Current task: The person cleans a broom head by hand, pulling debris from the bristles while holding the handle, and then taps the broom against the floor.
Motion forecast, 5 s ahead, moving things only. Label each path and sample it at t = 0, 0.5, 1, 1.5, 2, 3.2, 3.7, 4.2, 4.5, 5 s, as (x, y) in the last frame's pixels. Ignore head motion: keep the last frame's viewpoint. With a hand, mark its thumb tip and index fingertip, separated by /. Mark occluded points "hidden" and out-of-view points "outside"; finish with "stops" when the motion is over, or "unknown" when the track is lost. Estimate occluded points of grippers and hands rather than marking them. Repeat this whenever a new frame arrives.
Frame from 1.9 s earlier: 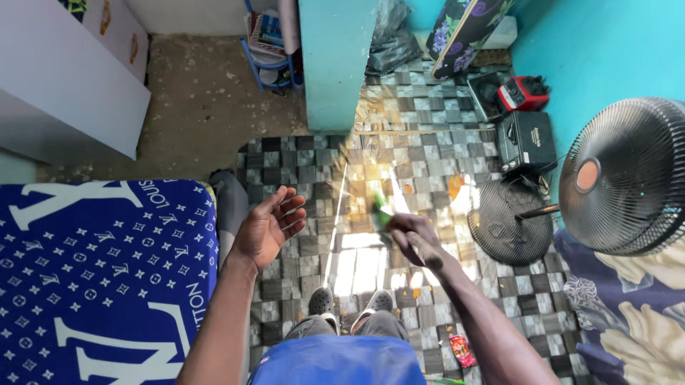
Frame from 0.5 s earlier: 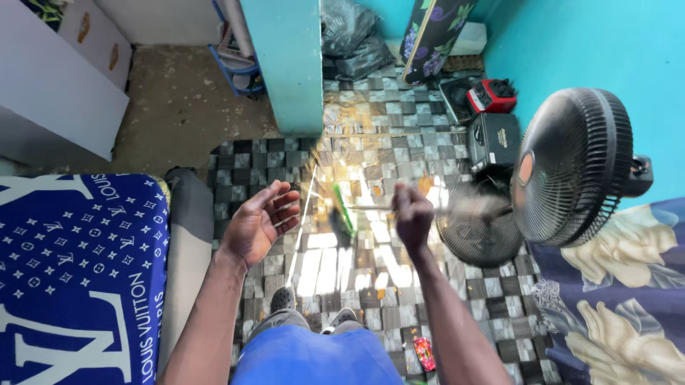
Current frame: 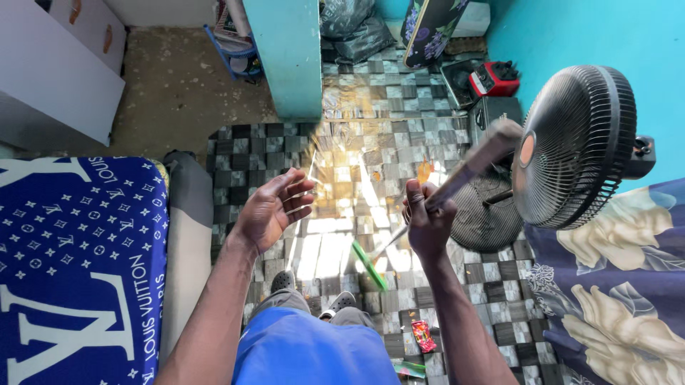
green broom with wooden handle: (417, 219) (448, 240) (443, 259) (474, 110) (517, 148) (576, 266) (635, 301) (621, 271) (489, 221) (533, 300)
left hand: (288, 172)/(301, 174) (301, 172)/(314, 176) (330, 149)/(341, 153) (362, 88)/(369, 98) (375, 44)/(381, 57) (472, 135)/(469, 143) (495, 168)/(492, 174) (477, 158)/(475, 165) (405, 156)/(408, 162) (378, 174)/(385, 181)
right hand: (412, 182)/(406, 204) (457, 207)/(450, 223) (437, 234)/(435, 247) (474, 91)/(464, 95) (529, 124)/(521, 140) (578, 241)/(573, 247) (657, 290)/(647, 302) (634, 248)/(629, 253) (495, 206)/(487, 220) (578, 271)/(561, 294)

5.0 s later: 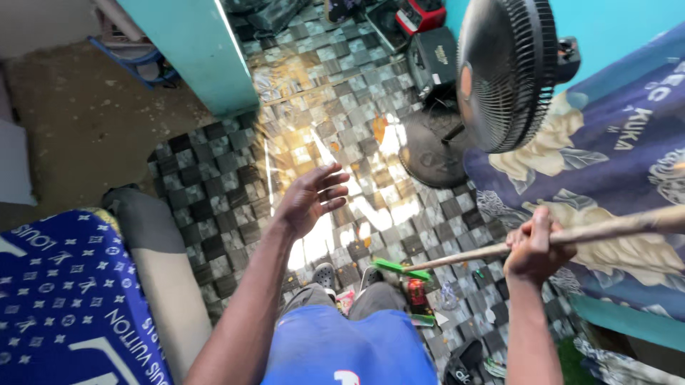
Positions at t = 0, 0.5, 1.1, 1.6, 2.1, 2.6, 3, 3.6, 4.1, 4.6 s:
green broom with wooden handle: (508, 247) (510, 310) (495, 294) (475, 310) (481, 343) (595, 251) (655, 325) outside outside (652, 362)
red snack wrapper: (416, 293) (416, 293) (416, 324) outside hidden hidden hidden hidden hidden hidden
left hand: (330, 167)/(340, 170) (349, 179)/(358, 182) (363, 259)/(369, 251) (344, 280)/(349, 266) (382, 230)/(389, 224) (441, 203)/(440, 199) (525, 204)/(517, 203) (556, 194)/(542, 192) (536, 199)/(524, 199) (592, 203)/(582, 207)
right hand: (543, 210)/(531, 235) (537, 287)/(523, 307) (505, 272)/(498, 271) (473, 271)/(470, 296) (483, 309)/(476, 327) (597, 227)/(593, 238) (672, 306)/(657, 321) outside outside (677, 351)/(651, 353)

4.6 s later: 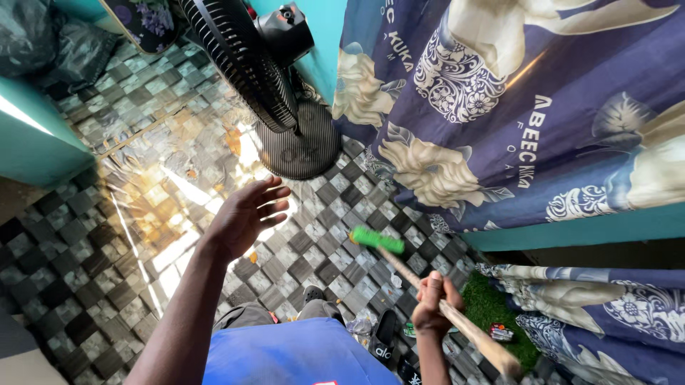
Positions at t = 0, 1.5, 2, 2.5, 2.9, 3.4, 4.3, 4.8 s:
green broom with wooden handle: (426, 291) (111, 271) (97, 383) (23, 375) outside outside outside outside
left hand: (266, 179)/(280, 181) outside outside outside outside outside outside outside
right hand: (439, 270)/(427, 281) (87, 247)/(102, 256) outside/(84, 380) outside/(30, 372) outside outside outside outside

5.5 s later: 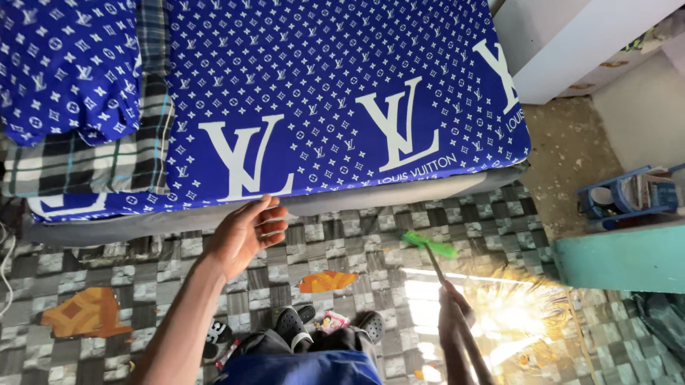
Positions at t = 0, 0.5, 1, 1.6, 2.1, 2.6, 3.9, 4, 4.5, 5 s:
green broom with wooden handle: (447, 291) (396, 289) (369, 271) (416, 296) (445, 264) (460, 278) (378, 243) (337, 261) (375, 282) (361, 340)
left hand: (266, 198)/(278, 206) (253, 195)/(264, 202) (266, 187)/(278, 193) (262, 194)/(274, 201) (315, 185)/(323, 194) (348, 194)/(352, 197) (224, 221)/(238, 221) (211, 222)/(226, 221) (186, 205)/(205, 206) (221, 212)/(240, 216)
right hand: (440, 288)/(443, 282) (391, 294)/(398, 288) (365, 270)/(361, 264) (421, 299)/(421, 294) (440, 257)/(436, 259) (472, 289)/(470, 280) (361, 248)/(359, 253) (321, 256)/(320, 264) (381, 274)/(373, 269) (365, 327)/(361, 332)

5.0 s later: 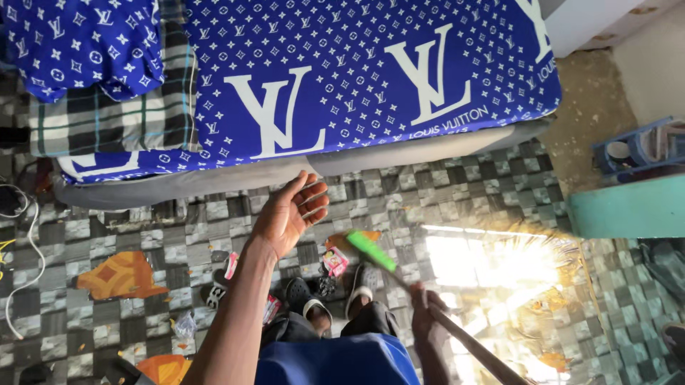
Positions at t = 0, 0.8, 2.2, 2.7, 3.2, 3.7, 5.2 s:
green broom with wooden handle: (420, 297) (399, 354) outside (324, 367) outside outside outside
red snack wrapper: (271, 309) (271, 309) (271, 309) (271, 309) (230, 361) (207, 380) (207, 380)
pink and white snack packet: (334, 262) (334, 262) (334, 262) (334, 262) (238, 359) (235, 368) (235, 368)
black crumpled item: (326, 284) (326, 284) (326, 284) (326, 284) outside hidden hidden
left hand: (301, 177)/(313, 181) (319, 217)/(332, 221) outside outside outside (86, 378)/(121, 372) outside
right hand: (423, 285)/(417, 290) (400, 344)/(395, 349) outside (314, 340)/(314, 344) outside outside outside

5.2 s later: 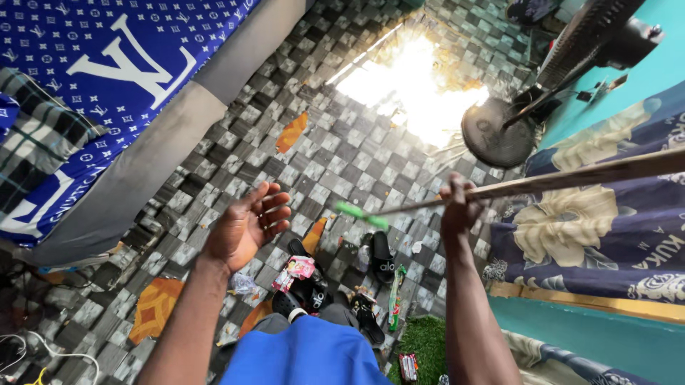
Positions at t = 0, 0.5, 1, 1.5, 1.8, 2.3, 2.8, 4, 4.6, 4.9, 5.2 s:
green broom with wooden handle: (455, 198) (468, 261) (538, 184) (532, 204) (590, 245) (604, 268) (561, 358) (467, 216) (478, 83) (427, 107) (429, 138)
left hand: (262, 186)/(276, 189) (319, 171)/(328, 177) (366, 149)/(372, 155) (443, 113)/(449, 122) (500, 128)/(498, 137) (547, 142)/(538, 153) (558, 167)/(551, 180) (398, 99)/(406, 110) (296, 98)/(305, 104) (291, 171)/(296, 172) (296, 231)/(299, 225)
right hand: (458, 180)/(454, 186) (455, 240)/(454, 253) (548, 164)/(548, 171) (533, 187)/(529, 203) (609, 222)/(599, 234) (617, 253)/(604, 267) (586, 351)/(568, 358) (469, 194)/(461, 210) (483, 48)/(475, 77) (414, 96)/(415, 108) (412, 129)/(413, 141)

